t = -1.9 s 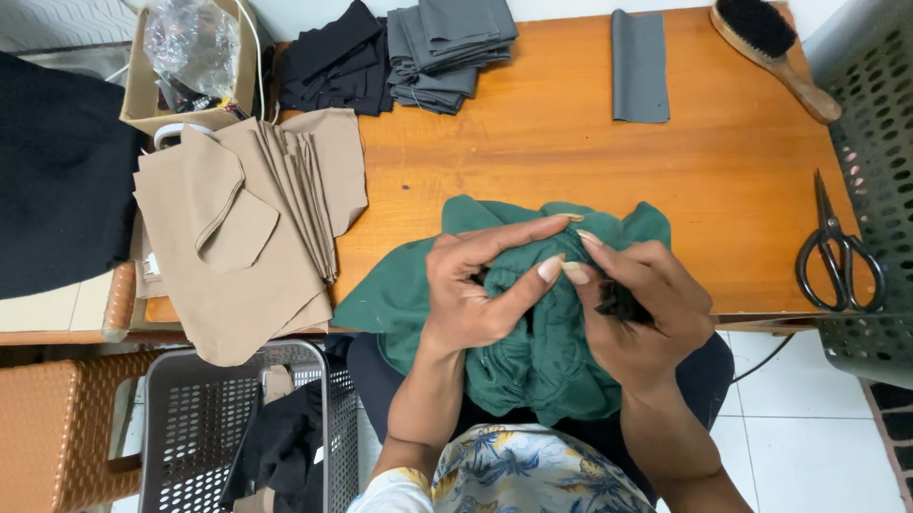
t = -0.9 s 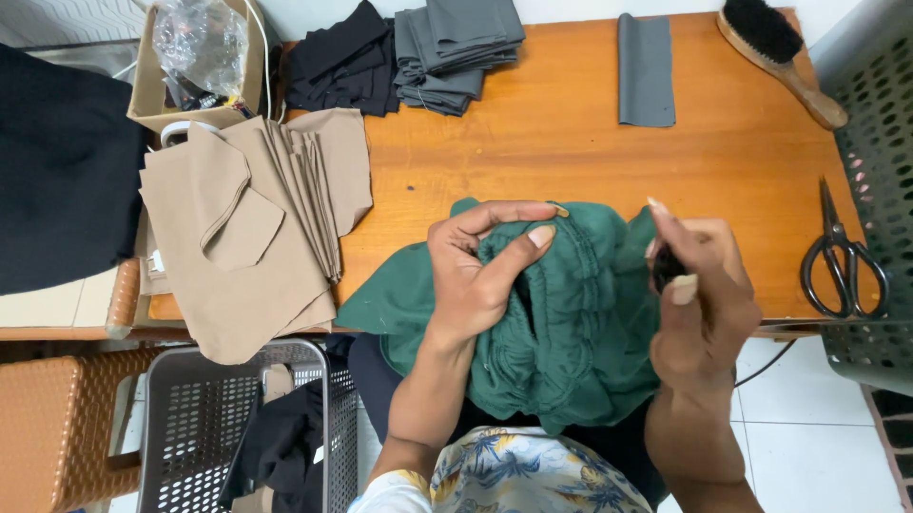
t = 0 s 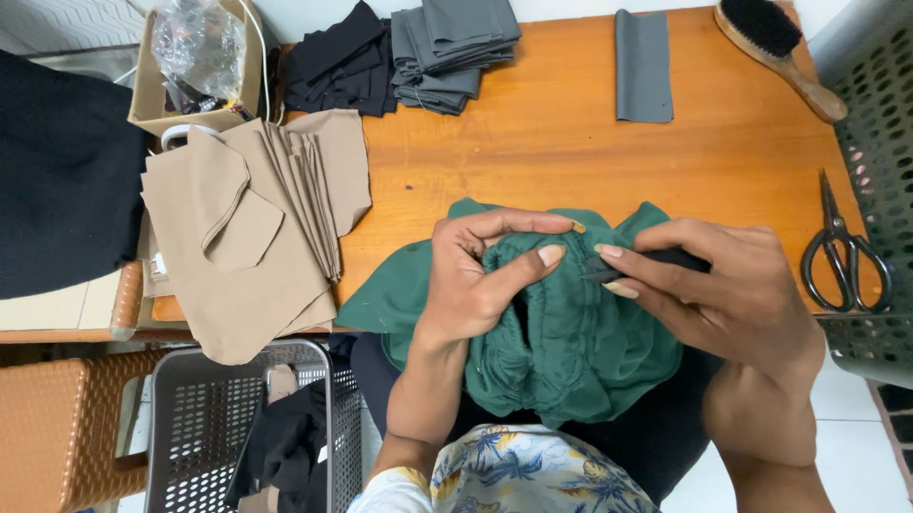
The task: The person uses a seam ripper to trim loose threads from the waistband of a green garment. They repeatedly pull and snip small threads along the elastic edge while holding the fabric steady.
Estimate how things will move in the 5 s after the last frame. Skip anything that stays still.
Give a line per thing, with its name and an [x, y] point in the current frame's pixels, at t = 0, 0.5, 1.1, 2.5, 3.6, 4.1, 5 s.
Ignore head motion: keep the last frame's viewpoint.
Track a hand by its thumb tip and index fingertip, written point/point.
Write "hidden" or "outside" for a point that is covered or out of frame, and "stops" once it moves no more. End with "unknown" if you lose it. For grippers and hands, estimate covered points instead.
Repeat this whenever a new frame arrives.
green garment with elastic waistband: [542, 313] [543, 313] [543, 317] [553, 316] [541, 309] [527, 286] [514, 307]
black thread snips: [649, 264] [648, 265] [645, 267] [809, 272] [794, 304] [599, 380] [619, 312]
left hand: [558, 249]/[563, 228] [557, 249]/[566, 230] [552, 250]/[562, 231] [544, 247]/[545, 216] [456, 196]/[446, 159] [453, 147]/[436, 110] [482, 266]/[477, 243]
right hand: [620, 289]/[606, 256] [620, 289]/[603, 260] [617, 290]/[603, 265] [764, 226]/[741, 264] [739, 246]/[752, 299] [522, 357]/[555, 330] [576, 299]/[586, 286]

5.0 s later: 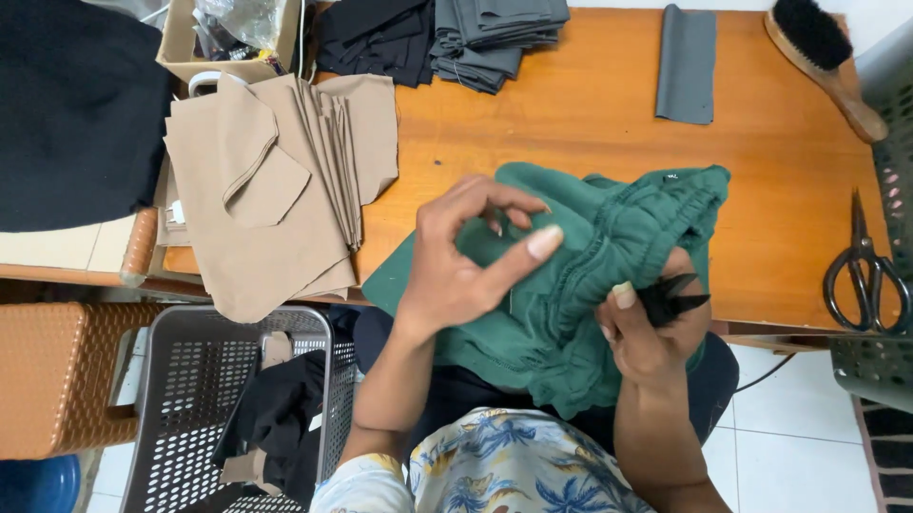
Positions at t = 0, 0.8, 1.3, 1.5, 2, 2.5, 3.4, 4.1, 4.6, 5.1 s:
green garment with elastic waistband: [556, 285] [568, 269] [577, 272] [577, 282] [573, 267] [581, 276] [599, 166] [607, 195] [591, 248] [584, 251]
black thread snips: [668, 299] [682, 290] [685, 277] [691, 282] [648, 353] [655, 306] [670, 298] [878, 314] [679, 353] [726, 348]
left hand: [553, 232]/[544, 210] [575, 306]/[552, 294] [576, 313]/[557, 309] [564, 299]/[553, 296] [569, 295]/[569, 291] [577, 256]/[569, 266] outside [604, 260]/[600, 263] [577, 335]/[578, 331] [564, 369]/[544, 368]
right hand: [623, 282]/[634, 271] [628, 274]/[629, 259] [613, 269]/[631, 256] [610, 257]/[625, 253] [604, 293]/[611, 277] [623, 232]/[626, 247] [639, 268]/[641, 256] [909, 264]/[859, 279] [604, 370]/[609, 315] [655, 319]/[663, 316]

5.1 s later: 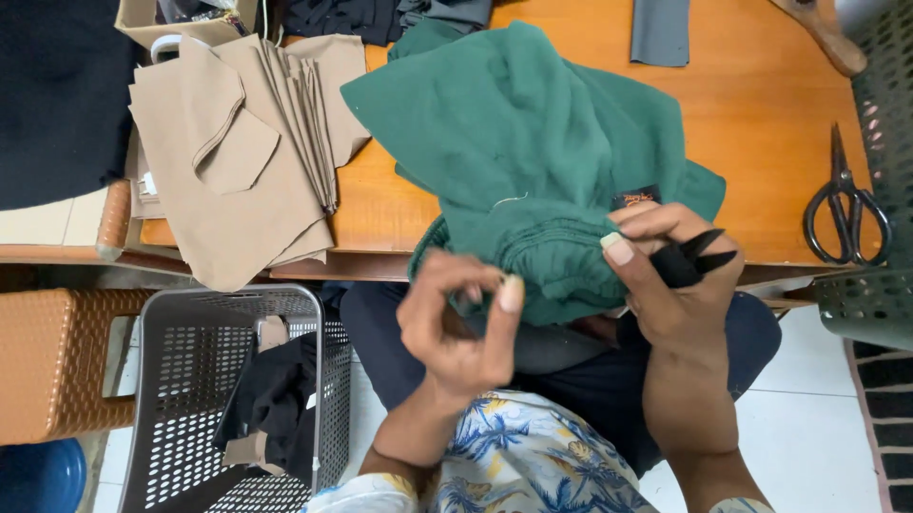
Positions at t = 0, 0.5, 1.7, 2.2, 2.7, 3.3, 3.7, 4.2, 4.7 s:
green garment with elastic waistband: [542, 178] [535, 189] [526, 164] [537, 125] [541, 110] [538, 121] [533, 122] [531, 118] [529, 105]
black thread snips: [685, 262] [667, 312] [663, 251] [680, 209] [622, 192] [642, 160] [633, 153] [618, 157] [619, 195]
left hand: [513, 281]/[495, 284] [552, 294]/[540, 298] [544, 260]/[538, 226] [559, 189]/[545, 162] [565, 181]/[547, 154] [565, 207]/[541, 152] [556, 212]/[531, 157] [537, 181]/[525, 163] [543, 190]/[531, 165]
right hand: [614, 240]/[623, 239] [596, 274]/[595, 274] [599, 230]/[600, 238] [691, 216]/[684, 148] [614, 197]/[623, 161] [573, 155]/[589, 192] [563, 153]/[591, 194] [566, 146]/[563, 158] [579, 210]/[573, 177]

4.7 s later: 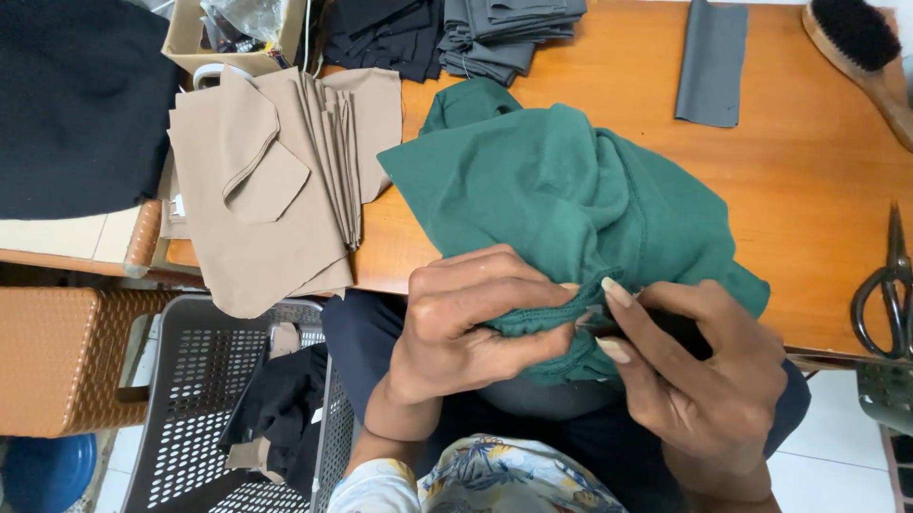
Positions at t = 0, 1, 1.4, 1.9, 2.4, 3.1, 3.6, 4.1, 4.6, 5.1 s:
black thread snips: [659, 326] [649, 333] [647, 333] [648, 335] [648, 334] [647, 334] [672, 345] [679, 335] [686, 321] [707, 346]
left hand: [579, 324]/[568, 294] [581, 336]/[569, 311] [585, 334]/[569, 311] [584, 336]/[570, 313] [584, 342]/[568, 319] [580, 335]/[566, 313] [578, 342]/[561, 315] [583, 336]/[559, 313] [565, 336]/[556, 312] [560, 334]/[552, 305]
right hand: [614, 334]/[610, 296] [604, 337]/[606, 307] [602, 334]/[606, 311] [602, 334]/[610, 318] [607, 343]/[612, 319] [600, 337]/[608, 316] [633, 357]/[629, 327] [636, 344]/[636, 303] [616, 323]/[614, 310] [631, 325]/[637, 321]

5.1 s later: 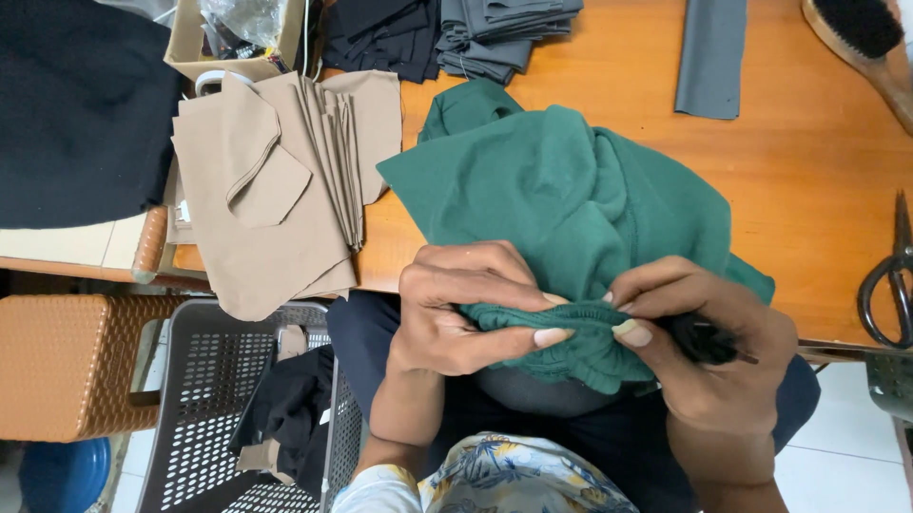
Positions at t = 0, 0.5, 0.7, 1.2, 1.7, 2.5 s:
black thread snips: [703, 339] [686, 324] [682, 326] [752, 327] [769, 318] [730, 311]
left hand: [555, 330]/[547, 302] [534, 308]/[518, 285] [528, 318]/[513, 293] [483, 299]/[464, 285] [478, 298]/[457, 285] [431, 192]/[421, 172]
right hand: [627, 320]/[634, 316] [616, 326]/[601, 254] [601, 348]/[593, 280] [648, 324]/[679, 294] [656, 310]/[683, 287] [631, 301]/[688, 241]

